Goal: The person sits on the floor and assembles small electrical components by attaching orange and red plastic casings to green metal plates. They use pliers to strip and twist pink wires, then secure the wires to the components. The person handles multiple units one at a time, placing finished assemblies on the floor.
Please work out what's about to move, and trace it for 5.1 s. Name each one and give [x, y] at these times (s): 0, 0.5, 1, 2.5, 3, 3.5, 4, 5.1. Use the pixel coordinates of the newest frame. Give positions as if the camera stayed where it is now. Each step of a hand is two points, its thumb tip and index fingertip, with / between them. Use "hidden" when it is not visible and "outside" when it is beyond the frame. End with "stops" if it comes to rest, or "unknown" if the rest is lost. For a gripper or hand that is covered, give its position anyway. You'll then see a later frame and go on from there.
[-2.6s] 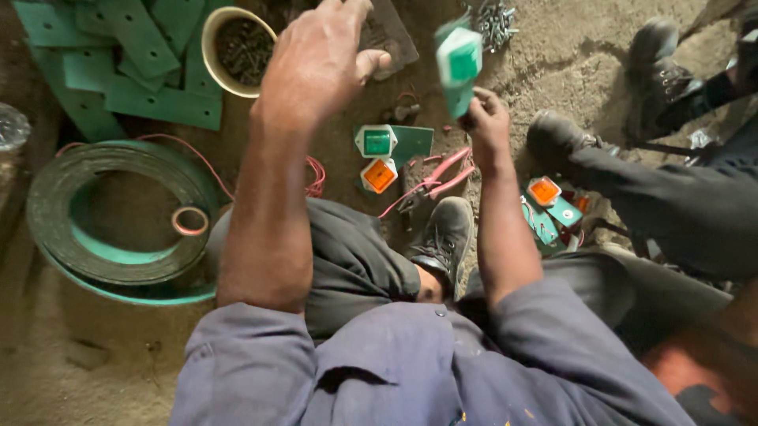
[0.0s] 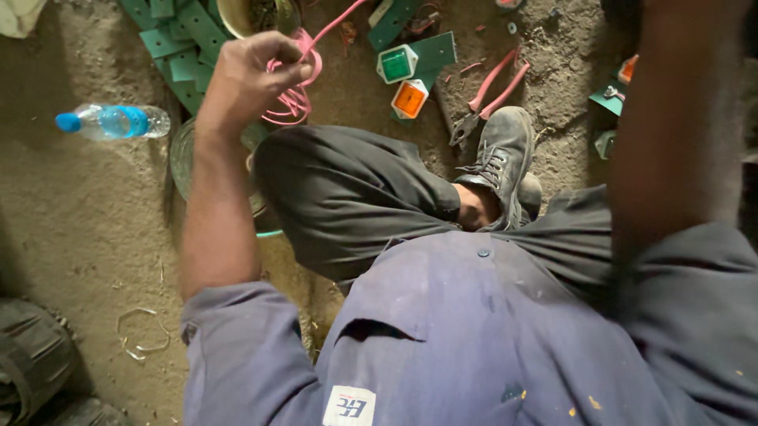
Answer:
pink-handled pliers: [480, 106] [480, 106] [480, 106] [477, 110] [490, 93] [492, 55] [530, 60] [487, 53]
long pink wire: [296, 77] [221, 85] [178, 183] [202, 163] [197, 163] [197, 163] [196, 160] [210, 158]
left hand: [308, 69]/[305, 57] [203, 101]/[202, 77] [142, 201]/[126, 189] outside/[440, 4] outside outside outside [463, 15]/[459, 16]

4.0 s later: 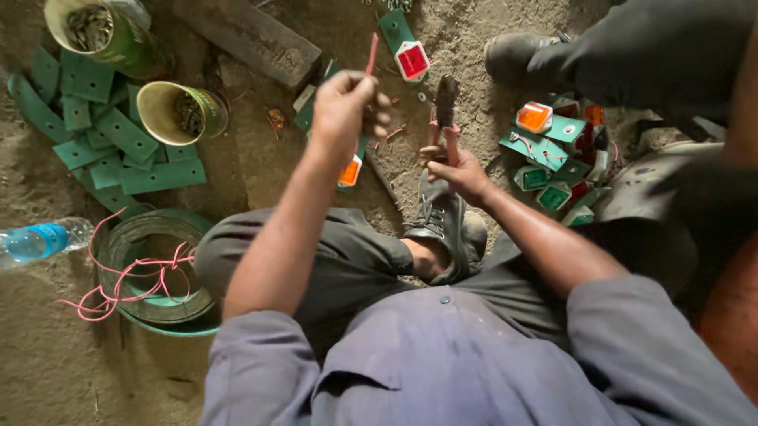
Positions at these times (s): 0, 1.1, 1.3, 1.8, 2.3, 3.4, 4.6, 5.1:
pink-handled pliers: [444, 122] [406, 125] [403, 123] [404, 120] [405, 119] [387, 102] [405, 150] [405, 150]
long pink wire: [130, 275] [146, 267] [145, 268] [140, 266] [139, 268] [162, 254] [138, 263] [144, 263]
left hand: [371, 80]/[376, 83] [378, 100]/[375, 100] [373, 102]/[373, 102] [369, 105]/[372, 95] [370, 102]/[371, 95] [391, 87]/[375, 93] [357, 97]/[365, 108] [380, 116]/[386, 117]
right hand: [430, 168]/[423, 152] [411, 171]/[408, 143] [410, 169]/[412, 145] [414, 163]/[411, 141] [424, 159]/[412, 143] [391, 161]/[376, 144] [404, 141]/[403, 111] [392, 114]/[387, 103]

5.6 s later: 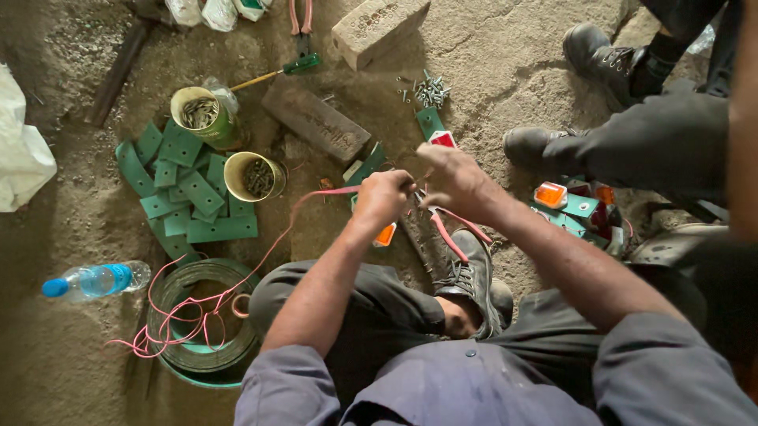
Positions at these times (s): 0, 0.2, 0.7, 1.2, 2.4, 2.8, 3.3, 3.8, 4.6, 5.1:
long pink wire: [219, 298] [197, 307] [225, 292] [209, 303] [212, 297] [204, 304] [218, 300] [208, 308] [213, 303] [207, 308]
left hand: [409, 187]/[413, 182] [414, 192]/[419, 193] [411, 183]/[408, 182] [419, 176]/[420, 174] [419, 181]/[418, 178] [434, 199]/[436, 203] [426, 182]/[425, 185] [439, 188]/[438, 175] [433, 187]/[438, 178] [436, 182]/[438, 179]
right hand: [428, 193]/[421, 170] [431, 189]/[426, 177] [427, 183]/[428, 174] [438, 164]/[449, 169] [445, 179]/[444, 170] [443, 189]/[449, 179] [462, 163]/[455, 192] [459, 181]/[449, 190] [451, 188]/[442, 188] [445, 184]/[444, 183]

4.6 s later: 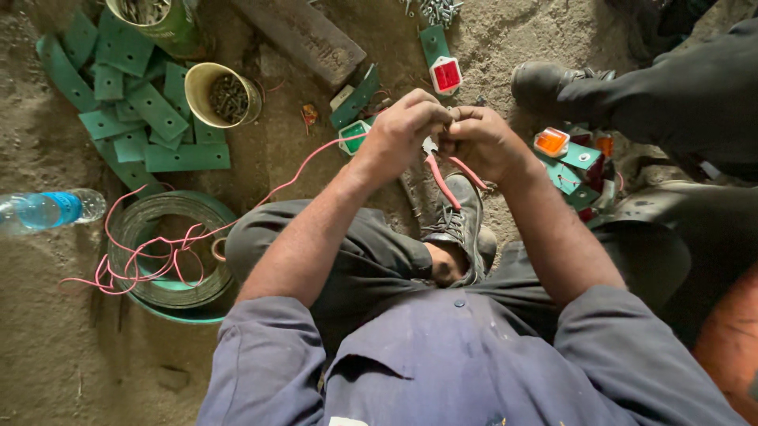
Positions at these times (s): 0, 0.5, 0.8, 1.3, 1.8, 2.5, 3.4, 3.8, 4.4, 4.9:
pink-handled pliers: [441, 164] [441, 164] [441, 164] [441, 164] [441, 164] [441, 164] [441, 164] [441, 164] [453, 126] [439, 119]
long pink wire: [184, 243] [177, 247] [178, 248] [199, 233] [175, 245] [192, 232] [200, 232] [196, 237] [184, 235] [176, 238]
left hand: [436, 124]/[444, 114] [440, 119]/[442, 116] [427, 114]/[428, 116] [434, 123]/[438, 115] [423, 113]/[424, 114] [416, 120]/[421, 116] [394, 115]/[392, 111] [388, 102]/[382, 100] [383, 84]/[386, 85] [399, 113]/[397, 113]
right hand: [455, 127]/[445, 126] [450, 122]/[448, 121] [440, 121]/[447, 113] [450, 123]/[441, 124] [434, 120]/[440, 112] [430, 113]/[428, 120] [454, 92]/[456, 90] [445, 104]/[453, 94] [455, 159]/[440, 135] [430, 152]/[432, 138]

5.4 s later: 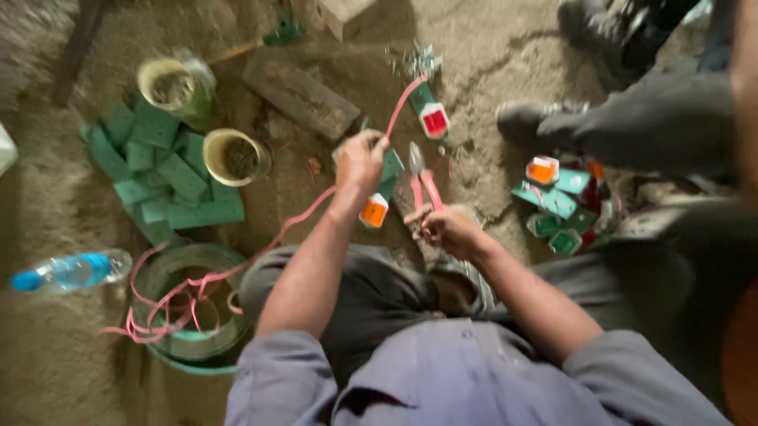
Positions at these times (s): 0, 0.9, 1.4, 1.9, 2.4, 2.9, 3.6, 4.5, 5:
pink-handled pliers: [422, 183] [412, 167] [420, 170] [414, 176] [435, 155] [417, 159] [414, 161] [444, 150] [458, 134]
long pink wire: [207, 280] [211, 280] [216, 275] [225, 274] [208, 297] [211, 294] [210, 300] stops
short pink wire piece with looped end: hidden hidden hidden [401, 149] [382, 132] [399, 137] hidden [399, 135] [381, 151]
left hand: [386, 137]/[385, 134] [386, 149]/[389, 142] [402, 159]/[400, 128] [393, 150]/[400, 124] [385, 135]/[387, 135] [386, 147]/[388, 137] [390, 139]/[389, 147] [400, 146]/[404, 143] [420, 184]/[418, 184]
right hand: [427, 224]/[413, 218] [426, 217]/[415, 199] [417, 211]/[419, 208] [415, 217]/[411, 224] [429, 200]/[415, 196] [434, 201]/[428, 188] [436, 209]/[424, 202] [431, 193]/[425, 185] [429, 169]/[429, 168]

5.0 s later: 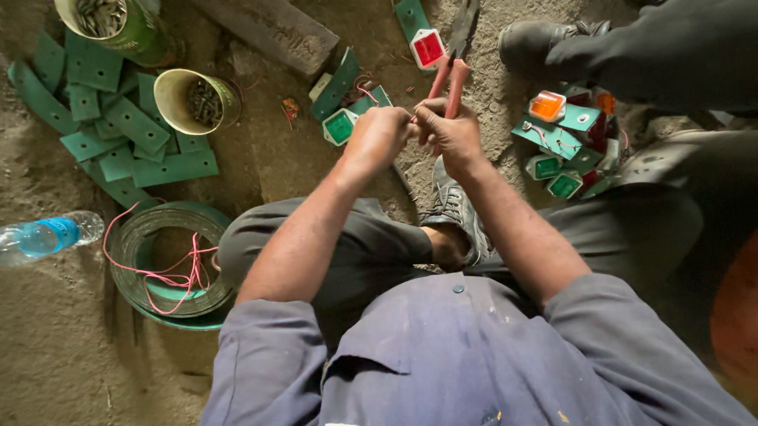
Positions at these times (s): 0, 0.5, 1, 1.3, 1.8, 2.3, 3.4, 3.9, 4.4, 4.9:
pink-handled pliers: [454, 65] [468, 50] [415, 111] [419, 111] [410, 103] [391, 90] [421, 151] stops
long pink wire: [193, 266] [196, 262] [194, 259] [195, 258] [196, 262] [199, 250] [187, 258] [196, 247] [194, 258] [191, 255]
left hand: [411, 127]/[409, 126] [406, 107]/[402, 103] [388, 91]/[386, 88] [380, 96]/[389, 88] [404, 93]/[392, 94] [395, 69]/[376, 77] [399, 100]/[404, 101] [390, 106]/[393, 104] [397, 113]/[402, 108] [399, 119]/[397, 114]
right hand: [420, 109]/[420, 107] [436, 92]/[430, 87] [421, 155]/[421, 133] [432, 139]/[426, 129] [429, 148]/[414, 141] [389, 141]/[388, 136] [415, 101]/[403, 86] [414, 109]/[408, 105] [416, 109]/[427, 105] [419, 117]/[419, 95]

